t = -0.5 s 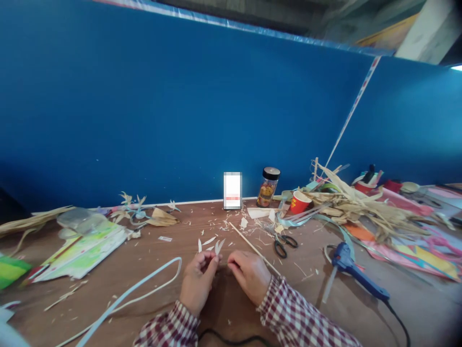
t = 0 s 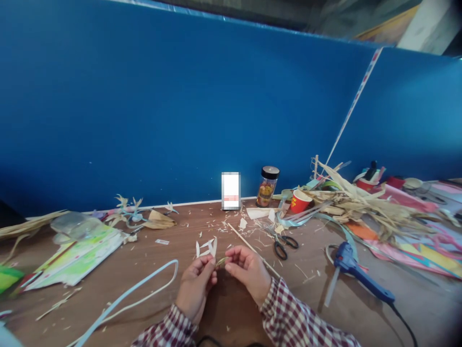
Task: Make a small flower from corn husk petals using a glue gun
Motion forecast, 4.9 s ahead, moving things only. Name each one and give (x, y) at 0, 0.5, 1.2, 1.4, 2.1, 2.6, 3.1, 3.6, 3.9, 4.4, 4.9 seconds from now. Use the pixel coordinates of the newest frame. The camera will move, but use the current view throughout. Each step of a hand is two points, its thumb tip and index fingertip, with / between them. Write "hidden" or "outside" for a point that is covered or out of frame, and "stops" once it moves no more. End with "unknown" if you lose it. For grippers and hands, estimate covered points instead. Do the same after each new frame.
small corn husk flower: (214, 251) (218, 253) (218, 254) (219, 254) (228, 267) (229, 270) (228, 271) (230, 270) (228, 267) (228, 263) (228, 263)
thin green husk strands: (220, 263) (223, 265) (224, 266) (224, 267) (227, 281) (228, 284) (229, 285) (228, 284) (226, 290) (225, 287) (224, 287)
left hand: (217, 260)/(216, 260) (221, 263)/(219, 263) (222, 263)/(220, 265) (223, 263)/(221, 266) (228, 272)/(226, 279) (229, 275)/(227, 279) (229, 273)/(228, 277) (230, 272)/(230, 279) (229, 272)/(228, 279) (228, 269)/(228, 276) (227, 269)/(227, 274)
right hand: (226, 266)/(227, 255) (229, 264)/(226, 260) (230, 265)/(228, 261) (232, 265)/(227, 265) (235, 269)/(233, 271) (234, 267)/(233, 270) (233, 268)/(234, 269) (233, 268)/(233, 270) (232, 267)/(230, 264) (232, 257)/(232, 258) (233, 255)/(233, 259)

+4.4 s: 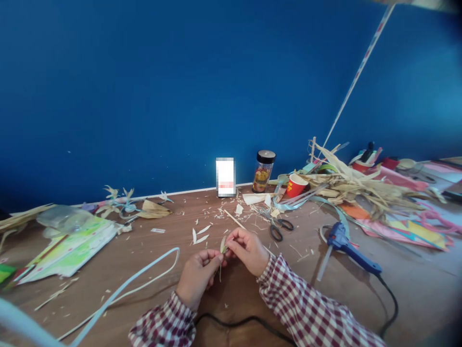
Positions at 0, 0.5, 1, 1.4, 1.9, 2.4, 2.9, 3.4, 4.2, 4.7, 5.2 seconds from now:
right hand: (227, 242)/(227, 243) (228, 240)/(229, 243) (227, 242)/(227, 239) (224, 251)/(225, 237) (228, 243)/(225, 239) (225, 246)/(226, 243) (226, 240)/(223, 244) (224, 247)/(223, 249) stops

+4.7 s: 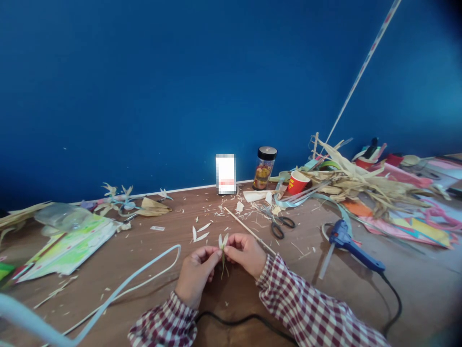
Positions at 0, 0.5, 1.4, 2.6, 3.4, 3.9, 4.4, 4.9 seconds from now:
small corn husk flower: (222, 243) (222, 242) (222, 241) (223, 248) (224, 243) (220, 242) (209, 236) (207, 237)
thin green husk strands: (224, 264) (224, 264) (222, 266) (222, 267) (223, 267) (220, 265) (214, 259) (212, 258)
left hand: (221, 249)/(221, 254) (220, 248)/(221, 252) (220, 249)/(221, 251) (224, 251)/(227, 258) (225, 252)/(226, 254) (221, 250)/(222, 254) (212, 244)/(215, 249) (211, 244)/(213, 247)
right hand: (223, 248)/(225, 251) (223, 247)/(223, 248) (222, 246)/(224, 248) (225, 244)/(225, 248) (225, 243)/(227, 250) (230, 237)/(224, 242) (227, 254)/(228, 247) (231, 248)/(233, 246)

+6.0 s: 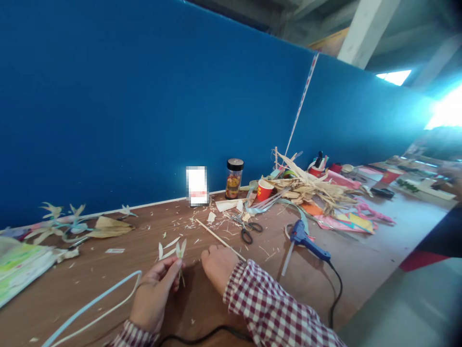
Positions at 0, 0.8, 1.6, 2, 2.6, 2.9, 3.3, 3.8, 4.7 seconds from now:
right hand: (209, 257)/(206, 257) (266, 214)/(265, 210) unknown

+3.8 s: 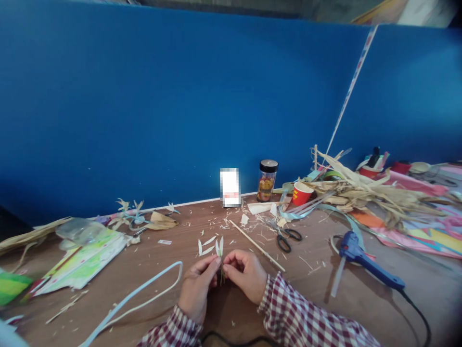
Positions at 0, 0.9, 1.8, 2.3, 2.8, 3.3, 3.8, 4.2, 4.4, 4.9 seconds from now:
small corn husk flower: (219, 250) (219, 249) (219, 249) (219, 250) (219, 250) (219, 250) (218, 250) (220, 251) (221, 253) (228, 254)
left hand: (220, 260)/(220, 257) (220, 260)/(221, 257) (222, 261)/(221, 256) (221, 261)/(222, 259) (221, 260)/(222, 259) (220, 259)/(222, 260) (219, 259)/(220, 258) (220, 260)/(222, 258) (221, 260)/(223, 259) (227, 263)/(229, 263)

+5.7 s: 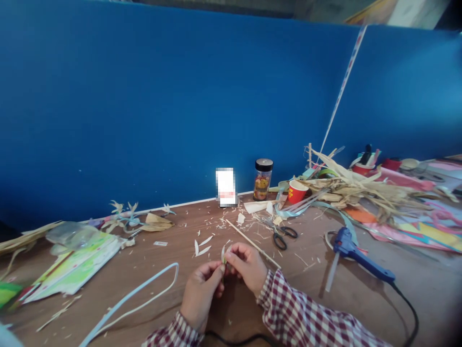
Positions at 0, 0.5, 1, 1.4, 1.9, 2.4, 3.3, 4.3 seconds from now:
left hand: (225, 264)/(227, 265) (223, 264)/(225, 264) (226, 265)/(227, 265) (229, 268)/(230, 271) (218, 260)/(219, 259) (222, 262)/(222, 259) (222, 263)/(222, 268) (223, 264)/(223, 270)
right hand: (226, 252)/(227, 259) (225, 258)/(226, 261) (227, 253)/(226, 257) (228, 253)/(227, 257) (221, 265)/(221, 265) (223, 265)/(225, 268) stops

